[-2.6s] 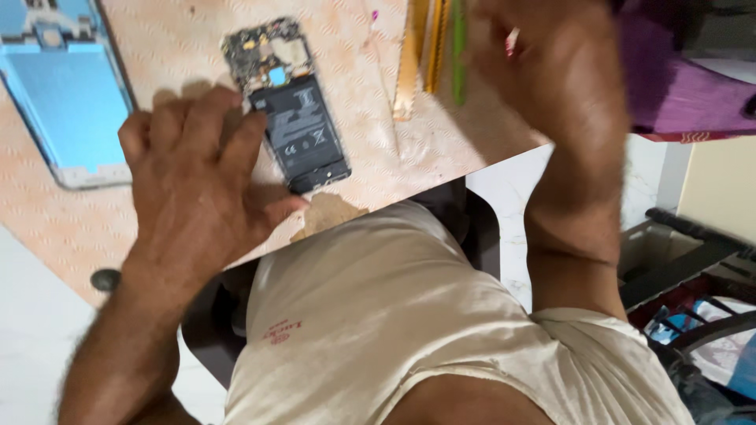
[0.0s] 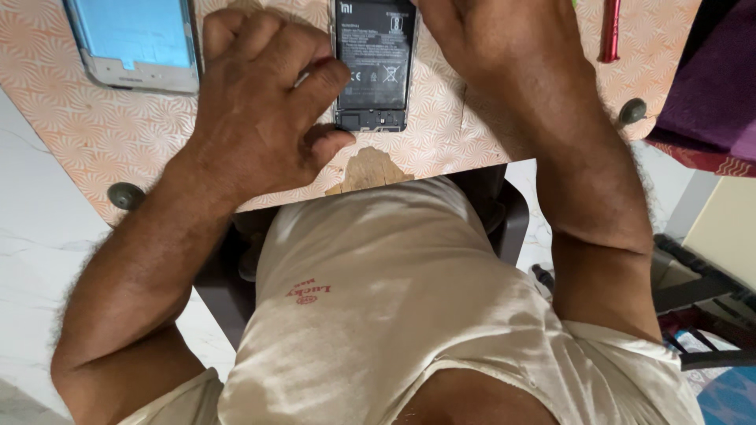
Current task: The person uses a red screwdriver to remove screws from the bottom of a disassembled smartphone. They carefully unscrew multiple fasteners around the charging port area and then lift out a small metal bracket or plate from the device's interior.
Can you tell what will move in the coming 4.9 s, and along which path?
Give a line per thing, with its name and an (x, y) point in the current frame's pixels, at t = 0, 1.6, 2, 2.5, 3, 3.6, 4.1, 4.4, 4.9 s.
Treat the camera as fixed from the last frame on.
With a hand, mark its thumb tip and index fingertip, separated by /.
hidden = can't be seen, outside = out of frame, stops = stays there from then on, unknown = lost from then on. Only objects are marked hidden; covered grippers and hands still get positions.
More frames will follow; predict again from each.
opened smartphone with exposed black battery: (374, 38) (393, 10) (392, 42) (383, 62) (385, 36) stops
left hand: (345, 152)/(340, 84) (344, 76)/(296, 5) (370, 26)/(364, 26) (359, 21)/(333, 25) unknown

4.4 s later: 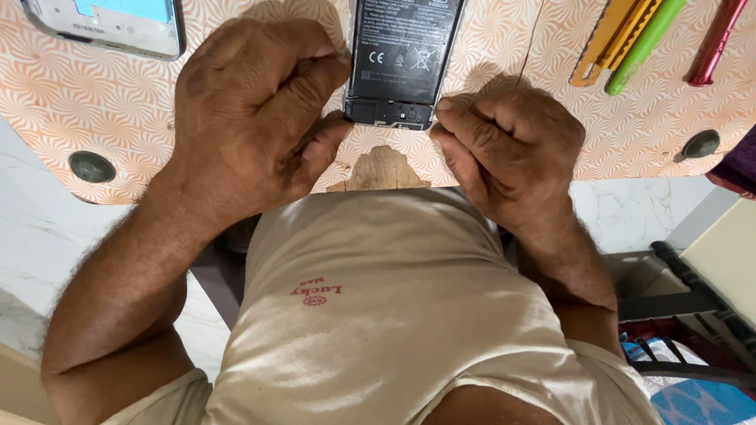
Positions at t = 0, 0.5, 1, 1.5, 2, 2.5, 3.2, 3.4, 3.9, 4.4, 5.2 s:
red screwdriver: (717, 38) (717, 38) (717, 38) outside (643, 18) (536, 113) (488, 106) (484, 102) (480, 97) (470, 113) (458, 128)
opened smartphone with exposed black battery: (404, 41) (404, 41) (404, 41) (404, 41) (424, 24) (404, 46) (397, 37) (394, 38) (393, 36) (389, 36) (387, 38)
left hand: (338, 136)/(338, 73) (325, 127)/(334, 73) (350, 108)/(350, 61) (366, 126)/(366, 60) (369, 130)/(370, 68) (348, 126)/(358, 58) (343, 121)/(351, 57) (343, 124)/(349, 55) (345, 123)/(349, 52) (343, 124)/(346, 54) (338, 120)/(345, 54)
right hand: (427, 137)/(441, 106) (424, 133)/(440, 106) (452, 125)/(466, 105) (710, 9)/outside (697, 64)/(716, 21) (496, 122)/(511, 69) (485, 117)/(565, 79) (481, 113)/(554, 73) (476, 105)/(548, 72) (463, 116)/(521, 91) (423, 148)/(448, 152)

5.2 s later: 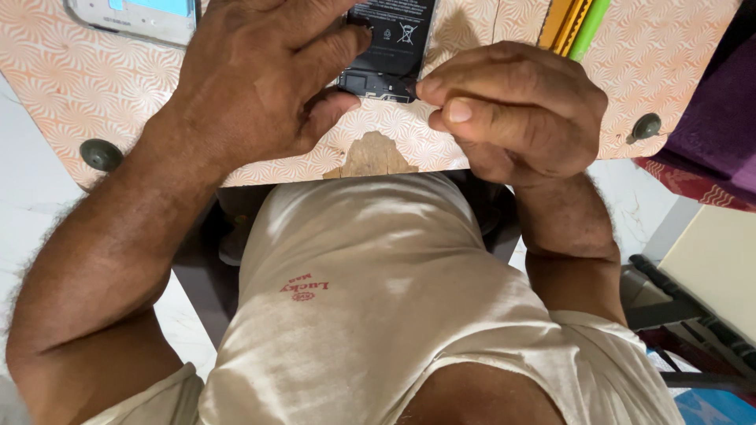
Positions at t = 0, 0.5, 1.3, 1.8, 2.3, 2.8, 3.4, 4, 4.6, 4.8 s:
red screwdriver: (456, 84) (450, 90) (443, 89) (437, 90) (436, 93) (437, 86) (437, 85) (429, 87) (439, 86) (436, 82)
right hand: (426, 114)/(450, 110) (427, 119)/(471, 88) (435, 117)/(461, 84) (428, 115)/(461, 85) (415, 130)/(454, 96) (433, 107)/(454, 85) (433, 102)/(457, 80) (435, 104)/(452, 88) (429, 115)/(458, 84) (437, 101)/(454, 82)

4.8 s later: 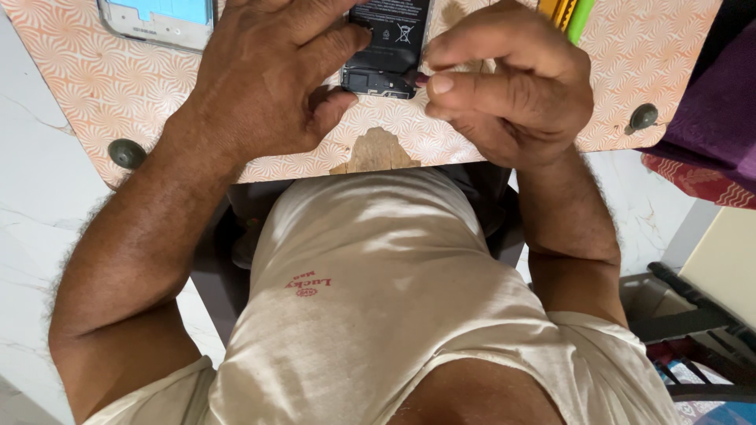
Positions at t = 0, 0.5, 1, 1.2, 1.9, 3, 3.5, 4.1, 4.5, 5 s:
red screwdriver: (423, 80) (420, 81) (418, 83) hidden hidden (422, 83) (426, 78) (450, 69) (464, 68) (433, 67)
left hand: (342, 104)/(355, 45) (340, 105)/(353, 46) (343, 103)/(355, 46) (344, 103)/(357, 43) (347, 104)/(358, 42) (342, 102)/(357, 44) (343, 102)/(357, 44) (343, 102)/(356, 41) (345, 100)/(355, 43) (365, 107)/(353, 74)
right hand: (425, 98)/(438, 79) (427, 99)/(432, 84) (425, 99)/(435, 84) (423, 99)/(432, 86) (430, 93)/(435, 83) (434, 95)/(442, 79) (436, 95)/(443, 78) (457, 69)/(463, 32) (482, 73)/(498, 25) (458, 76)/(477, 26)

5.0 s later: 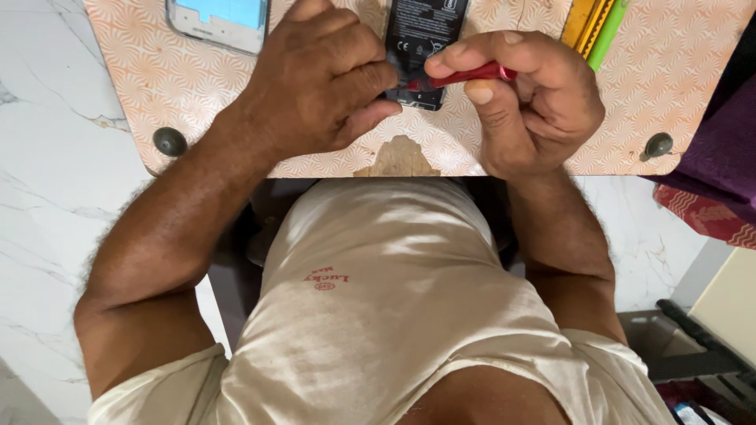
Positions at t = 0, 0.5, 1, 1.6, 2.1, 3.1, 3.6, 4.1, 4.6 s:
red screwdriver: (458, 76) (530, 58) (518, 67) (474, 73) (483, 71) (446, 83) (450, 84) (433, 87) (433, 92)
opened smartphone with exposed black battery: (424, 33) (435, 20) (435, 20) (417, 47) stops
left hand: (389, 112)/(382, 81) (283, 33)/(293, 15) (275, 44)/outside (375, 117)/(379, 85) stops
right hand: (480, 85)/(501, 41) (559, 55)/(606, 4) (541, 67)/(585, 22) (479, 77)/(527, 44) (491, 75)/(541, 42) (451, 96)/(472, 68) (455, 91)/(473, 75) (425, 128)/(439, 97) (424, 117)/(440, 99)

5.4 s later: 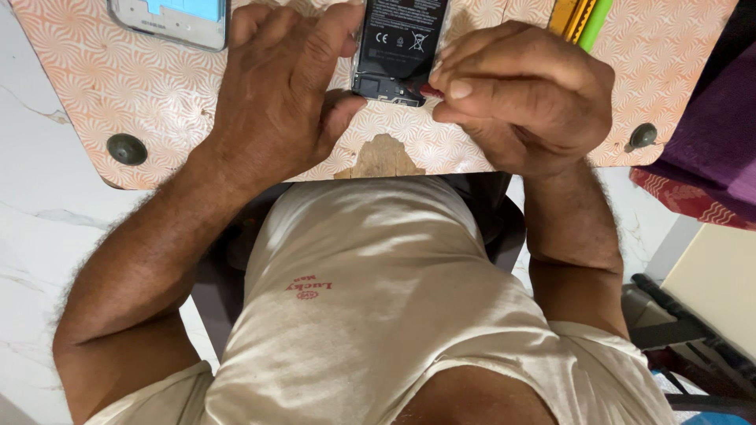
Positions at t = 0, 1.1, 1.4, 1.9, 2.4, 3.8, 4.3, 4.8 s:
right hand: (425, 116)/(453, 86) (434, 111)/(454, 80) (436, 113)/(452, 86) (450, 109)/(455, 89) (439, 99)/(447, 85) stops

